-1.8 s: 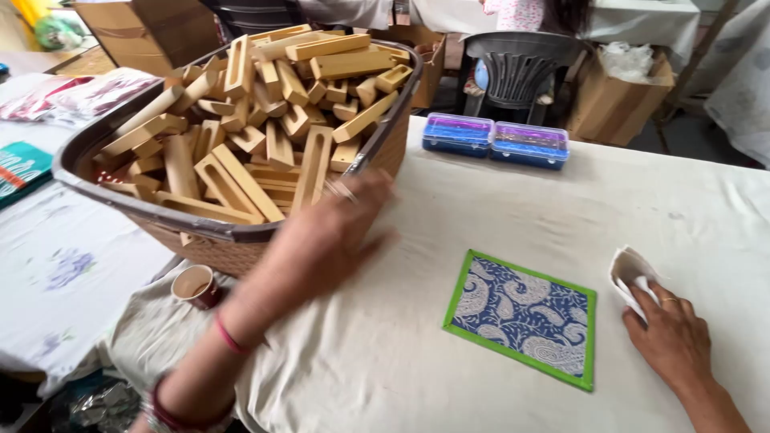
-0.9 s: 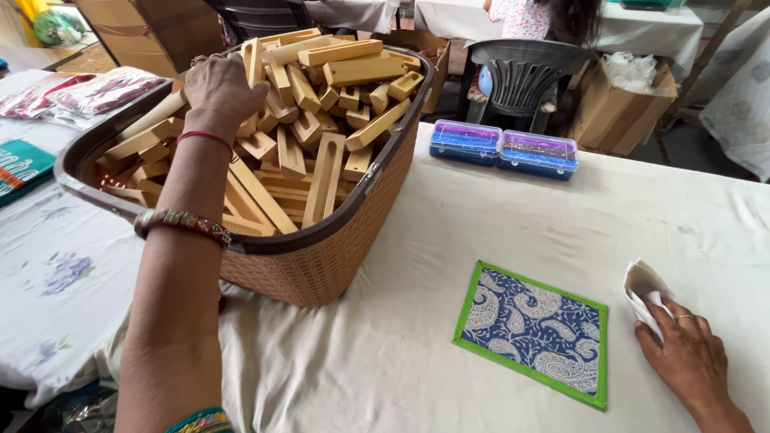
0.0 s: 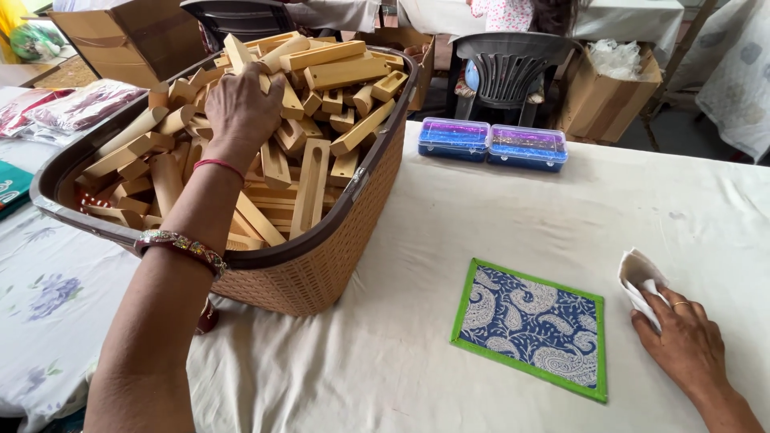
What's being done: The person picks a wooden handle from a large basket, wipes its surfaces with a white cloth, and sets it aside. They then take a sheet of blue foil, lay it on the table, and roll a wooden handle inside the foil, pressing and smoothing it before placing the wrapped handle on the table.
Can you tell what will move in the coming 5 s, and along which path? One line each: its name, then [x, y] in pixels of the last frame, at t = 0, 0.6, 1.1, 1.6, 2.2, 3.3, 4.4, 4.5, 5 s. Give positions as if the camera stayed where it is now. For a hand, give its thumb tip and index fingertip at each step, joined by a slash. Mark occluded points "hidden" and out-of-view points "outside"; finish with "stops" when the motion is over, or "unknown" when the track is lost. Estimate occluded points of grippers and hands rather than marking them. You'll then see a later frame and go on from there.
white cloth: [641, 280] [644, 279] [689, 293] [729, 281] [650, 278] [556, 308] [548, 318] [579, 302] [563, 309]
slotted wooden handle: hidden hidden [527, 197] [601, 307] [582, 303] [531, 328] [567, 308] [546, 324] [535, 317]
slotted wooden handle: hidden hidden [510, 185] [567, 282] [553, 279] stops
left hand: [275, 78]/[259, 77] [285, 110]/[277, 77] [479, 247]/[492, 201] [540, 300]/[524, 260] [559, 329]/[541, 305] [523, 354]/[509, 332] [529, 357]/[516, 335] [531, 357]/[515, 336] [528, 336]/[513, 327]
right hand: [635, 317]/[648, 297] [638, 313]/[650, 291] [688, 329]/[696, 309] [725, 308]/[735, 297] [657, 297]/[649, 271] [565, 331]/[548, 324] [561, 341]/[556, 330] [593, 326]/[574, 307] [577, 335]/[560, 316]

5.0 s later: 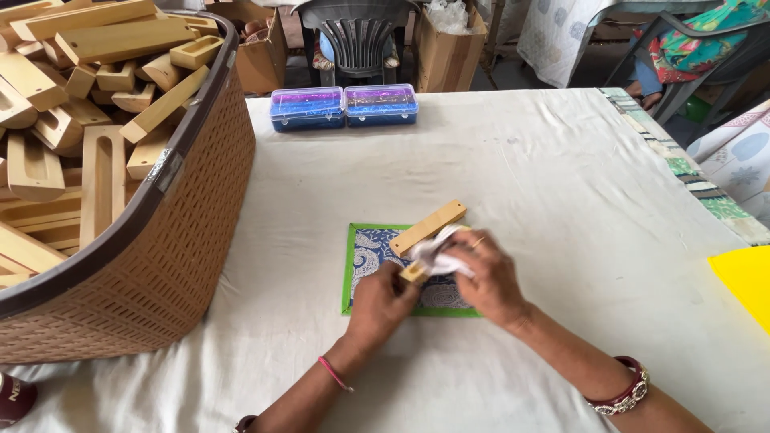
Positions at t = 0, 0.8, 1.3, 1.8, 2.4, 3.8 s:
white cloth: [440, 251] [426, 255] [411, 269] [439, 239] stops
slotted wooden handle: [421, 267] [445, 251] [447, 251] [427, 266] stops
left hand: [416, 287]/[402, 282] [408, 286]/[407, 278] [405, 293]/[404, 283] [423, 294]/[411, 263] [425, 293]/[410, 258] [423, 287]/[420, 271]
right hand: [457, 271]/[439, 258] [440, 277]/[424, 260] [430, 288]/[411, 270] [467, 266]/[445, 239] [471, 264]/[448, 237] [464, 265]/[447, 234]

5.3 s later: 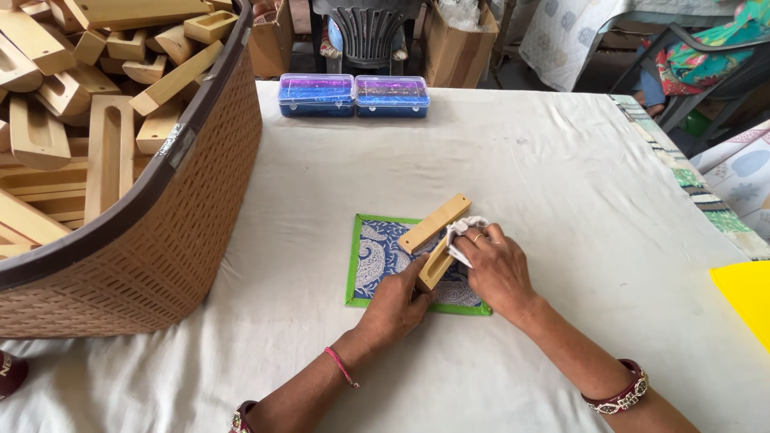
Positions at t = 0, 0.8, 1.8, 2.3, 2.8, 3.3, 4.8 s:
white cloth: [463, 237] [436, 241] [446, 224] [432, 246] [420, 259] [442, 231] [439, 248]
left hand: [431, 294]/[423, 255] [422, 265]/[420, 271] [414, 264]/[419, 263] [426, 276]/[426, 293] [401, 263]/[415, 281] [416, 274]/[427, 274] [422, 283]/[413, 284]
right hand: [477, 262]/[461, 242] [458, 274]/[435, 243] [463, 258]/[447, 225] [450, 272]/[429, 250] [441, 279]/[421, 261] [459, 261]/[444, 233] [452, 273]/[438, 249]

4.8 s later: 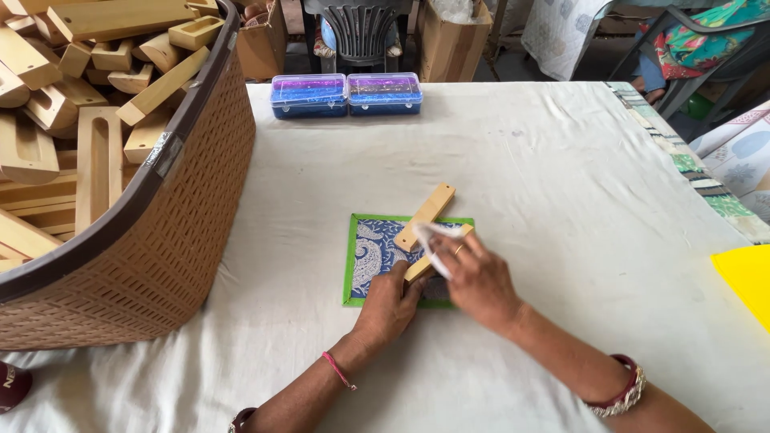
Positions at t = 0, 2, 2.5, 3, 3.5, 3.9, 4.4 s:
white cloth: [437, 244] [463, 228] [465, 224] [464, 221] [449, 254] [433, 267] [480, 228]
right hand: [450, 269]/[435, 246] [470, 250]/[467, 220] [470, 247]/[464, 219] [476, 245]/[467, 218] [452, 272]/[439, 260] [442, 278]/[430, 267] [487, 239]/[477, 227]

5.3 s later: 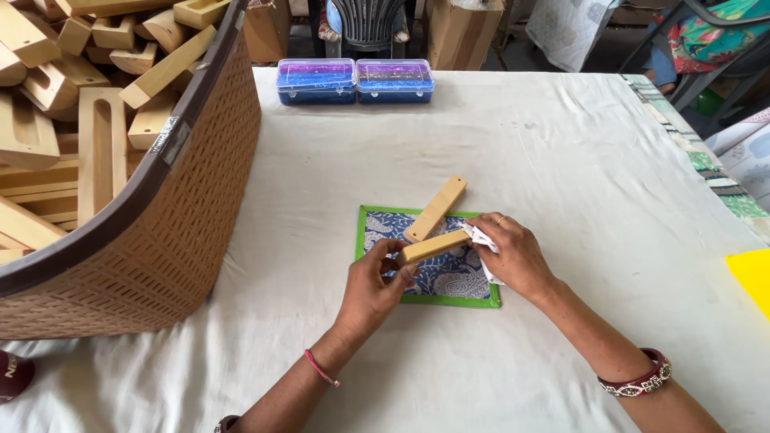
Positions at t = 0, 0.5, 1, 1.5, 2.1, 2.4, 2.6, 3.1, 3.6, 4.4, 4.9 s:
white cloth: [482, 247] [466, 240] [478, 230] [491, 221] [423, 254] [450, 241] [454, 238] [422, 254] [450, 254] [422, 276] [418, 244]
slotted wooden handle: [436, 245] [431, 249] [438, 249] [437, 245] [433, 251] [422, 257] [422, 252] [434, 253] [417, 251] [407, 255] [400, 257]
left hand: [413, 264]/[408, 252] [411, 260]/[406, 260] [411, 267]/[406, 257] [405, 262]/[402, 250] [403, 274]/[398, 233] [405, 271]/[392, 236] [400, 261]/[385, 237] [403, 275]/[398, 226] [419, 269]/[413, 251] [417, 298]/[416, 277] [409, 290]/[406, 264]
right hand: [475, 245]/[470, 221] [471, 255]/[464, 227] [480, 251]/[469, 227] [477, 251]/[463, 217] [448, 271]/[427, 250] [463, 273]/[446, 233] [473, 266]/[461, 230] [441, 273]/[420, 249] [460, 274]/[445, 238] [442, 292]/[416, 266] [435, 273]/[424, 239]

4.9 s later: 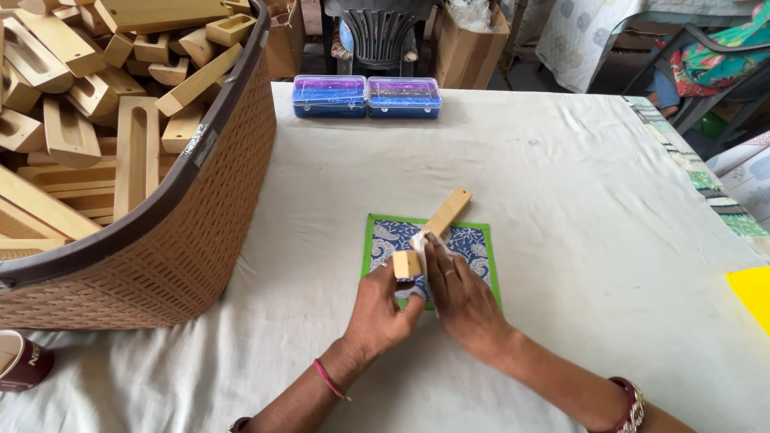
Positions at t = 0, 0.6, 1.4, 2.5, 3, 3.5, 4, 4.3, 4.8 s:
white cloth: [425, 250] [459, 260] [474, 264] [465, 264] [449, 255] [449, 263] [453, 274] [442, 264] [476, 257]
slotted wooden handle: [407, 265] [419, 253] [436, 272] [433, 274] [429, 278] [424, 275] [442, 266] stops
left hand: [416, 294]/[413, 270] [392, 258]/[409, 260] [425, 302]/[421, 266] [412, 295]/[410, 279] [416, 297]/[409, 277] [408, 295]/[403, 276] [413, 299]/[410, 282] [417, 302]/[407, 285] [422, 300]/[405, 289]
right hand: [441, 280]/[431, 245] [446, 260]/[452, 239] [476, 256]/[476, 235] [469, 280]/[459, 266] [468, 276]/[445, 255] [462, 282]/[447, 273] [461, 287]/[452, 274] [450, 288]/[430, 268] [473, 275]/[482, 252]

